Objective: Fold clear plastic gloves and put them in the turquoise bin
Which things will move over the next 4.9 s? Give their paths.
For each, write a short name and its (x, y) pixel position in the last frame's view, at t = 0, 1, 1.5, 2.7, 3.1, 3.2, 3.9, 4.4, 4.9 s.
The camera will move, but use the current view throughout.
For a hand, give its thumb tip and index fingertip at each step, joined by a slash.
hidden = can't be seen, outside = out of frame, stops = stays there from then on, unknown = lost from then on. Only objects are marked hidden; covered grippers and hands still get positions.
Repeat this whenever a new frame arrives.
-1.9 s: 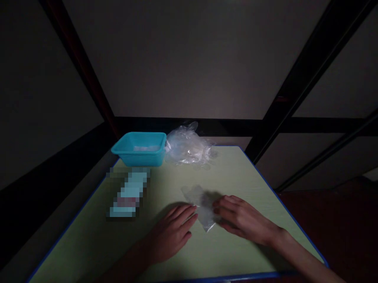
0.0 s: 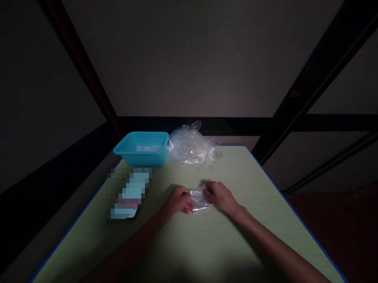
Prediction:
clear plastic glove: (199, 200) (198, 198) (199, 197) (141, 135) (140, 142) stops
clear plastic glove: hidden hidden hidden hidden hidden hidden (190, 139) (193, 181) (199, 200)
left hand: (190, 193)/(191, 195) (203, 227)/(205, 201) (201, 215)/(202, 199) unknown
right hand: (206, 191)/(205, 195) (203, 216)/(196, 196) (208, 205)/(205, 208) (157, 142)/(161, 131) (142, 141)/(143, 140) (142, 143)/(144, 142) (205, 131)/(202, 135) (222, 210)/(218, 218) (209, 193)/(209, 174)

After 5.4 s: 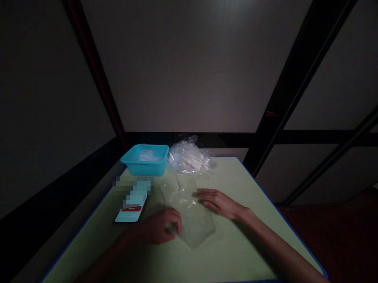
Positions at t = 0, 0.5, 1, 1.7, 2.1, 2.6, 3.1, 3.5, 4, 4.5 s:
clear plastic glove: (188, 212) (195, 215) (193, 212) (193, 212) (193, 212) (192, 214) (204, 215) (215, 206) (198, 214) (200, 214)
left hand: (172, 235)/(176, 239) (207, 247)/(217, 227) (209, 268)/(222, 238) (185, 217)/(187, 197) (191, 245)/(196, 239) (194, 265)/(199, 233) unknown
right hand: (204, 204)/(195, 201) (189, 198)/(181, 198) (182, 189)/(175, 179) (201, 206)/(194, 191) (225, 241)/(219, 235) (220, 233)/(217, 239) (226, 190)/(226, 194) (189, 168)/(188, 168) (186, 177)/(185, 176) (197, 183)/(197, 177)

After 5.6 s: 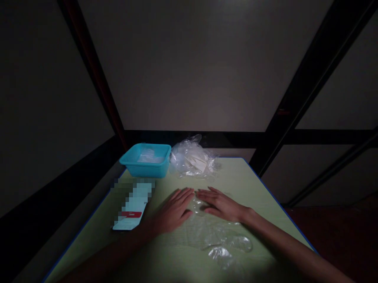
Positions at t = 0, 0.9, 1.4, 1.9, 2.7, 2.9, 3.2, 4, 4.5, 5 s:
clear plastic glove: (204, 225) (202, 218) (201, 211) (198, 208) (201, 210) (200, 210) (199, 209) (199, 209) (198, 215) (198, 217)
left hand: (189, 212)/(195, 196) (197, 241)/(205, 237) (195, 239)/(201, 242) (196, 244)/(203, 248) (195, 241)/(206, 242) (195, 241)/(206, 242) (194, 240)/(204, 241) (199, 249)/(210, 246) (173, 225)/(182, 220) (181, 253)/(189, 233)
right hand: (203, 211)/(195, 198) (236, 257)/(235, 258) (215, 204)/(213, 209) (219, 221)/(216, 210) (220, 246)/(209, 230) (211, 228)/(206, 215) (206, 216)/(204, 202) (223, 270)/(206, 227) (222, 245)/(212, 228) (216, 231)/(213, 229)

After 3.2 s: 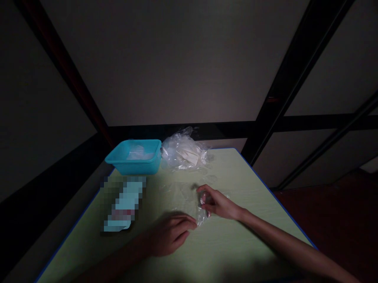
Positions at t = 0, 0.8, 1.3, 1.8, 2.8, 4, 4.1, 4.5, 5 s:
clear plastic glove: (191, 202) (191, 202) (191, 208) (191, 210) (200, 217) (200, 234) (200, 235) (203, 221) (203, 202)
left hand: (187, 232)/(198, 232) (192, 240)/(203, 236) (166, 219)/(176, 214) (176, 245)/(182, 226) (178, 226)/(191, 214) (173, 255)/(192, 230) (171, 258)/(192, 232) (184, 252)/(191, 244) (190, 207)/(186, 210)
right hand: (199, 208)/(197, 194) (216, 257)/(199, 219) (215, 234)/(205, 219) (209, 221)/(206, 219) (227, 205)/(215, 201) outside/(211, 279) (231, 280)/(213, 271) (227, 214)/(224, 228) (215, 181)/(218, 189)

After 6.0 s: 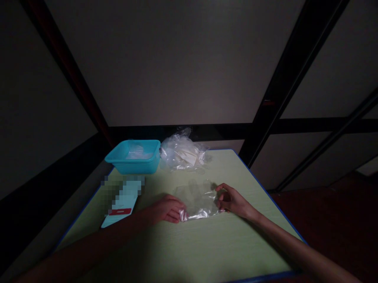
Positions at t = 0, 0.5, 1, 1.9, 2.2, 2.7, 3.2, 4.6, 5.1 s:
clear plastic glove: (198, 201) (199, 201) (198, 203) (199, 207) (198, 208) stops
left hand: (187, 206)/(183, 207) (191, 211)/(190, 203) (186, 214)/(189, 203) (186, 219)/(195, 206) (186, 222)/(192, 208) (181, 228)/(178, 212) (175, 258)/(176, 214) (196, 252)/(203, 215) (186, 263)/(201, 226)
right hand: (218, 205)/(217, 193) (215, 207)/(216, 195) (215, 207)/(217, 195) (213, 207)/(213, 197) (213, 205)/(214, 197) (216, 206)/(217, 195) (214, 205)/(216, 195) (198, 257)/(195, 212) (216, 241)/(212, 205)

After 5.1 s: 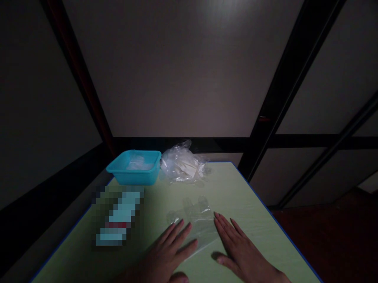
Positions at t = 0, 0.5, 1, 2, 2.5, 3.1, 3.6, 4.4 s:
clear plastic glove: (195, 226) (195, 226) (193, 217) (193, 214) (185, 232) (188, 226) (186, 229) (185, 223)
left hand: outside/(200, 245) (168, 239)/(181, 217) (185, 258)/(193, 242) (177, 195)/(175, 203) (193, 200)/(190, 203) (174, 253)/(190, 227) (190, 197)/(192, 192) (170, 231)/(180, 221)
right hand: (216, 263)/(212, 220) (219, 241)/(212, 229) (211, 223)/(207, 223) (213, 213)/(213, 214) (211, 246)/(203, 241) (205, 232)/(196, 228) stops

